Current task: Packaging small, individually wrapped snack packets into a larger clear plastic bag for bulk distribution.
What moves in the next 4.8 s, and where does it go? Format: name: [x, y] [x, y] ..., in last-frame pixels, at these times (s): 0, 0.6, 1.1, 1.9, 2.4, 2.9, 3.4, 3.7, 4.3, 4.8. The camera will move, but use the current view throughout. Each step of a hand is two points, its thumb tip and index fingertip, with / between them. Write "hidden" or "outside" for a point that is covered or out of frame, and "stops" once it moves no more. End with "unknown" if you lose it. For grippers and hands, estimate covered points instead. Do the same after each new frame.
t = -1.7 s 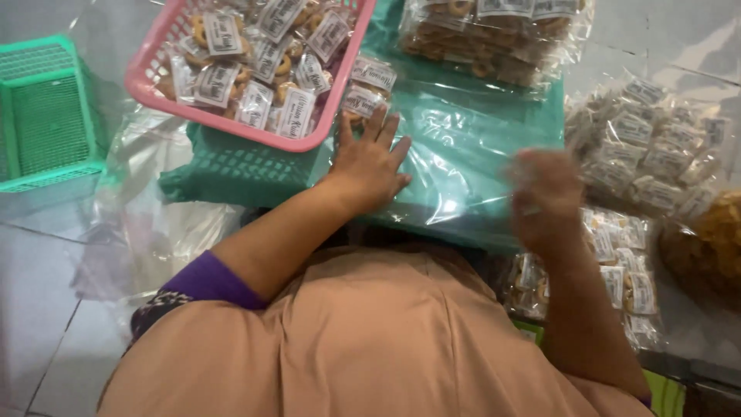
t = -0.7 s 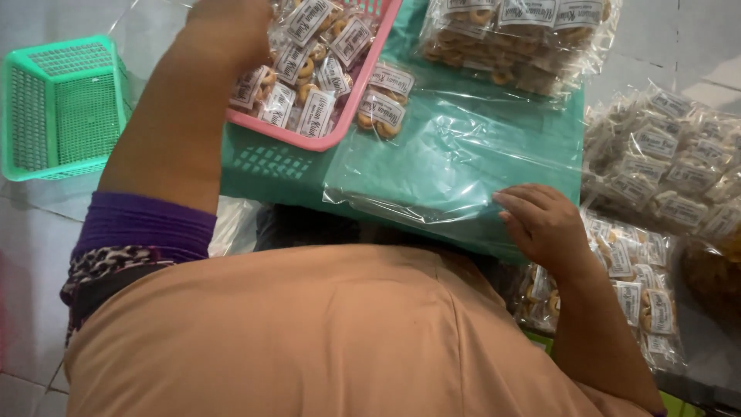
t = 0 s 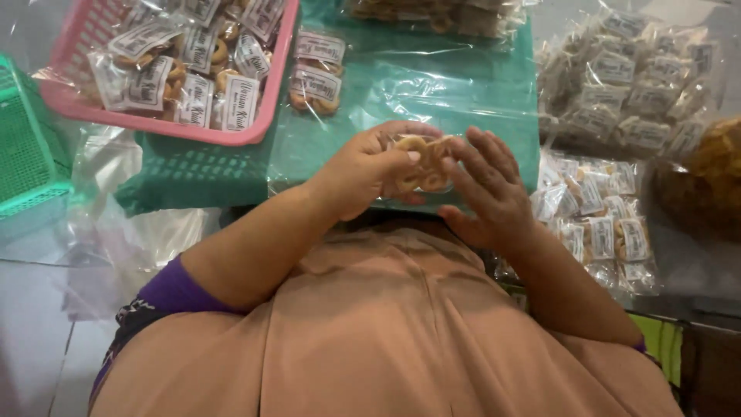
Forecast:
large clear plastic bag: [405, 110] [405, 110] [405, 110] [405, 110] [405, 110] [408, 121] [404, 119] [404, 118] [411, 125] [410, 129]
small labeled packet of ring snacks: [419, 164] [429, 167] [465, 150] [473, 216] [608, 147] [581, 126] [534, 124] [572, 112] [515, 134] [472, 148]
left hand: [420, 154]/[435, 126] [427, 157]/[439, 134] [446, 172]/[445, 145] [454, 226]/[449, 216] [489, 214]/[484, 187] [491, 207]/[507, 177] [491, 211]/[513, 174] [490, 213]/[514, 175] [418, 165]/[435, 132] [352, 180]/[347, 133]
right hand: [436, 206]/[444, 161] [443, 187]/[432, 180] [503, 162]/[493, 154] [482, 217]/[473, 184] [629, 137]/[650, 117] [607, 117]/[617, 109] [554, 116]/[561, 116] [595, 110]/[602, 104] [543, 123]/[544, 124] [504, 159]/[501, 130]

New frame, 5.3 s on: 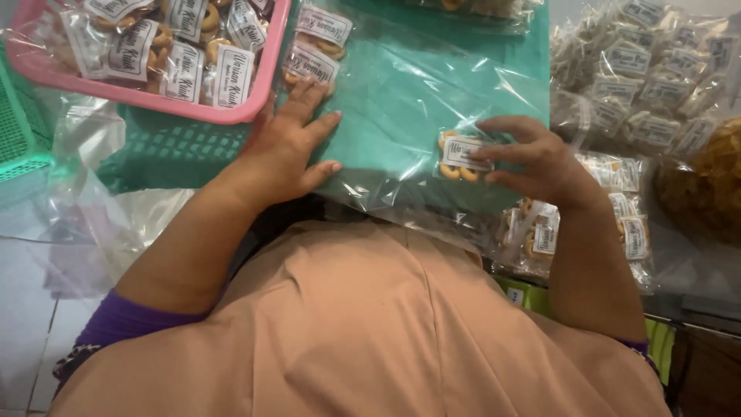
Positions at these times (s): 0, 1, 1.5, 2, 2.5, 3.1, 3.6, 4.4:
small labeled packet of ring snacks: [465, 156] [466, 136] [455, 136] [445, 140] [443, 142] [431, 149] [411, 146] [365, 138]
left hand: [337, 167]/[338, 115] [393, 214]/[418, 165] [384, 216]/[420, 174] [383, 214]/[421, 174] [382, 213]/[422, 173] [389, 215]/[433, 171] [397, 211]/[432, 177] [410, 204]/[433, 186]
right hand: [489, 176]/[479, 153] [509, 150]/[501, 142] [475, 154]/[491, 125] [464, 163]/[472, 126] [465, 151]/[469, 123] [447, 166]/[440, 127] [440, 178]/[434, 135] [427, 180]/[425, 172]

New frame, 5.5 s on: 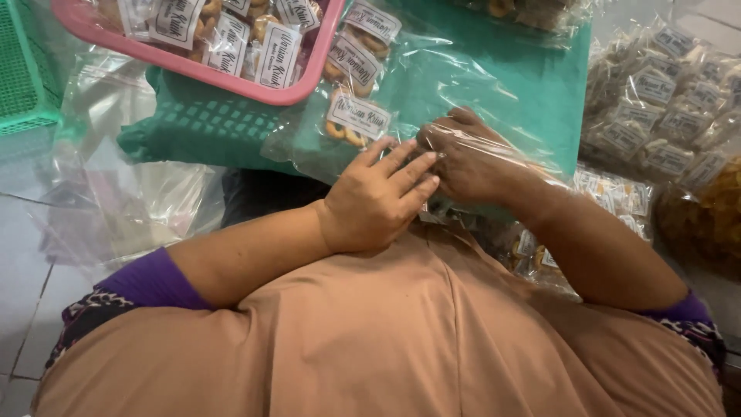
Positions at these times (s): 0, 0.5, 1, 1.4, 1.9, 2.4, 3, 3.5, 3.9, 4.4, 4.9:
large clear plastic bag: [426, 127] [425, 123] [490, 125] [494, 131] [484, 131] [483, 129] [490, 115] [491, 115] [472, 87] stops
small labeled packet of ring snacks: [357, 120] [346, 111] [416, 128] [410, 125] [399, 125] [394, 116] [393, 124] [390, 108] [369, 76] stops
left hand: [425, 204]/[436, 180] [382, 172]/[387, 147] [382, 164]/[382, 118] [387, 157]/[385, 105] [384, 171]/[385, 116] [379, 175]/[395, 126] [389, 147]/[380, 129] [377, 133]/[392, 122] [353, 110]/[376, 88] [362, 138]/[379, 124] [385, 146]/[392, 119]
right hand: [420, 174]/[432, 159] [417, 184]/[426, 158] [503, 170]/[509, 118] [487, 179]/[467, 152] [446, 166]/[424, 142] [461, 174]/[444, 133] [573, 150]/[567, 117] [566, 151]/[553, 127] [575, 146]/[570, 120] [678, 141]/outside [489, 179]/[496, 135]

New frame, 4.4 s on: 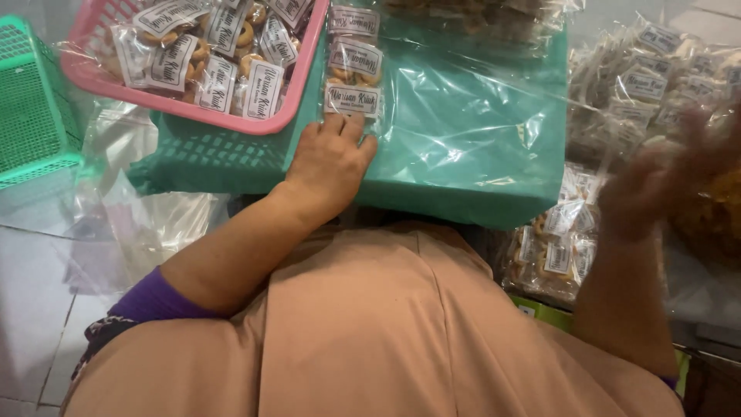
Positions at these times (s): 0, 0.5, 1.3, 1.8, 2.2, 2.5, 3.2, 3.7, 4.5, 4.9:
small labeled packet of ring snacks: [169, 19] [169, 19] hidden hidden [460, 215] [505, 171] [492, 197] [505, 177] [487, 203] [497, 185]
left hand: [349, 158]/[363, 144] [370, 164]/[373, 139] [177, 13]/[141, 8] unknown
right hand: [652, 140]/[710, 109] [472, 189]/[475, 146] [460, 199]/[455, 154] [472, 192]/[471, 148] [460, 238]/[464, 195] [492, 193]/[524, 162] [502, 193]/[502, 194] [513, 197]/[524, 201] [496, 211]/[510, 181] [497, 208]/[497, 191]

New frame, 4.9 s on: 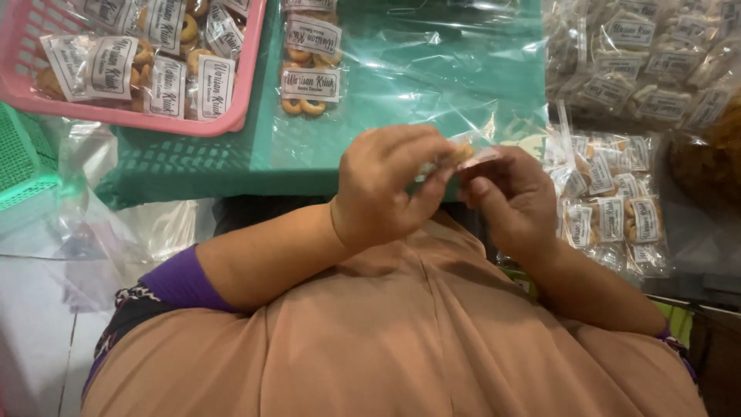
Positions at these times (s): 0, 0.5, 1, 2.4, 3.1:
small labeled packet of ring snacks: [465, 156] [458, 144] [648, 98] [542, 101] [525, 125]
left hand: [452, 163]/[456, 147] [467, 191]/[475, 191] [489, 186]/[501, 137] [490, 192]/[503, 136] [490, 204]/[508, 146]
right hand: [476, 180]/[475, 161] [497, 162]/[497, 142] [661, 88]/[687, 82] [574, 95]/[571, 92] [551, 111]/[556, 113]

